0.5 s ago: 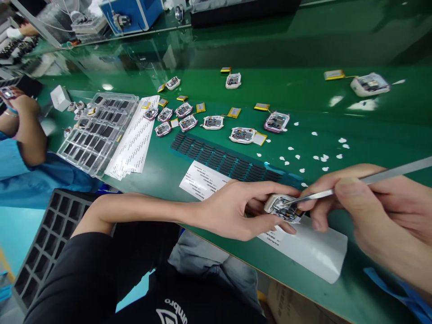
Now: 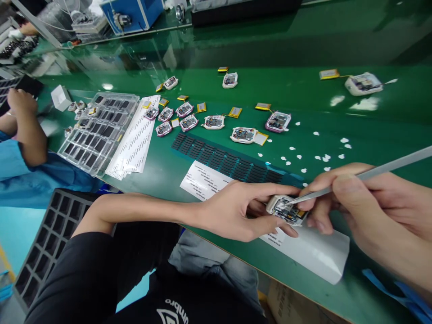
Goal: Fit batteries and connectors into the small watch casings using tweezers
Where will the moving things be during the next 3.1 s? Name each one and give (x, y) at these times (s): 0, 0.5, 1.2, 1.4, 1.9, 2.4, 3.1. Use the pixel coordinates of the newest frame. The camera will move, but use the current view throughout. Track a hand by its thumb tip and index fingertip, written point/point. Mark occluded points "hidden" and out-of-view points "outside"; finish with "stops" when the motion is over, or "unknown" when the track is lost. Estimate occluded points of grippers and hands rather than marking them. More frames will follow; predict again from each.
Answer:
metal tweezers: (358, 178) (358, 177) (356, 183) (356, 186) (354, 192) (351, 191) (361, 194)
white watch casing with battery: (288, 211) (288, 211) (281, 208) (284, 207) (283, 187) stops
left hand: (287, 227)/(305, 192) (285, 228)/(305, 194) (282, 209)/(303, 195) (287, 209)/(306, 197) (277, 179)/(297, 170) (280, 180)/(298, 180) (279, 182)/(294, 183)
right hand: (330, 174)/(311, 199) (327, 173)/(307, 201) (327, 179)/(302, 195) unknown

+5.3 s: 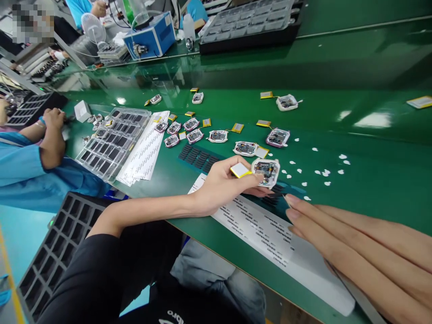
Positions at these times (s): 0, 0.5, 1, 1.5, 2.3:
metal tweezers: (334, 270) (312, 270) (319, 275) (314, 275) hidden
white watch casing with battery: (265, 172) (265, 182) (268, 187) (269, 189) (272, 182)
left hand: (286, 178)/(253, 175) (285, 187)/(246, 187) (272, 194)/(247, 191) (271, 195)/(246, 193) (294, 192)/(262, 181)
right hand: (329, 261)/(295, 223) (318, 253)/(276, 223) (319, 264)/(278, 227) (317, 258)/(279, 227) unknown

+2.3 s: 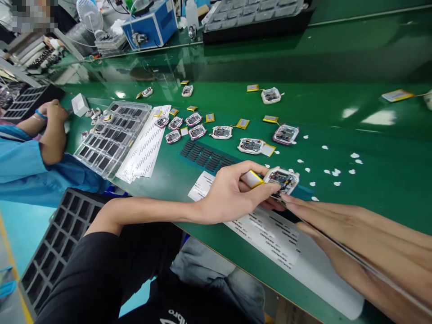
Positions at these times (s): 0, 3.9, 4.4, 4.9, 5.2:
metal tweezers: hidden (372, 270) (413, 237) outside outside
white watch casing with battery: (281, 182) (214, 120) (182, 143) (155, 164) (155, 164)
white label sheet: (267, 236) (267, 236) (267, 236) (284, 242) (291, 234)
left hand: (307, 194)/(270, 180) (211, 125)/(217, 118) (171, 184)/(184, 176) (219, 219)/(242, 207) (223, 217)/(239, 205)

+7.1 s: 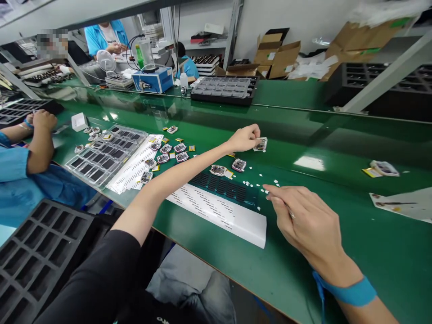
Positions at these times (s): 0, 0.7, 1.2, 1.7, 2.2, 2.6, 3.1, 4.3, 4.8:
metal tweezers: (283, 205) (258, 233) (247, 241) (254, 222) (268, 240) (263, 232) (258, 232) (253, 222) (252, 231)
white watch casing with battery: (261, 144) (222, 193) (219, 194) (217, 191) (226, 202) (223, 202) (221, 202) (221, 198) (222, 196)
left hand: (269, 139)/(262, 139) (239, 198)/(240, 197) (232, 201)/(241, 200) (231, 199)/(237, 199) (237, 211)/(239, 207) (238, 215)/(239, 211) (238, 220)/(238, 212) (235, 211)/(233, 203) (235, 213)/(232, 203)
right hand: (275, 195)/(263, 188) (244, 215)/(243, 193) (253, 230)/(237, 206) (241, 216)/(241, 190) (256, 248)/(251, 229) (245, 219)/(238, 201) (251, 226)/(240, 204) (251, 216)/(240, 194) (256, 225)/(242, 203)

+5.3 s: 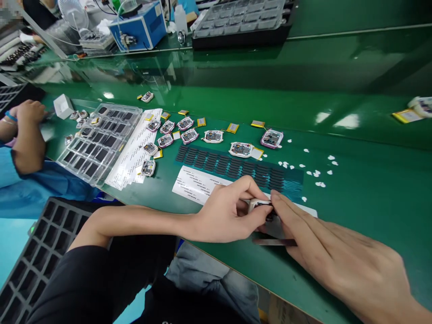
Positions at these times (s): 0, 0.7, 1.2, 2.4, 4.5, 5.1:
metal tweezers: (278, 242) (325, 253) hidden (327, 195) (351, 210) (343, 208)
white watch casing with battery: (261, 210) (276, 224) (253, 202) (248, 217) (283, 217) (282, 218)
left hand: (275, 214)/(260, 203) (282, 236)/(276, 229) (268, 201)/(267, 204) (258, 220)/(259, 210) (289, 231)/(287, 207) (294, 236)/(286, 209)
right hand: (291, 227)/(279, 201) (289, 230)/(276, 222) unknown

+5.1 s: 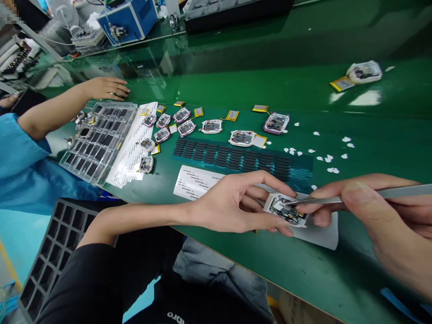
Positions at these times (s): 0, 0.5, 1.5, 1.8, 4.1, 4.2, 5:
metal tweezers: (358, 196) (359, 193) (363, 211) (386, 162) (314, 255) (316, 254) (333, 245)
white watch casing with battery: (287, 210) (286, 212) (283, 217) (278, 199) (257, 171) (255, 171) (263, 176)
left hand: (299, 229)/(291, 199) (296, 232)/(289, 203) (283, 217)/(287, 208) (282, 198)/(279, 198) (286, 175)/(237, 176) (287, 178)/(236, 177) (291, 188)/(245, 181)
right hand: (332, 184)/(317, 212) (329, 184)/(313, 212) (342, 196)/(315, 207) (340, 156)/(320, 161) (324, 254)/(269, 236) unknown

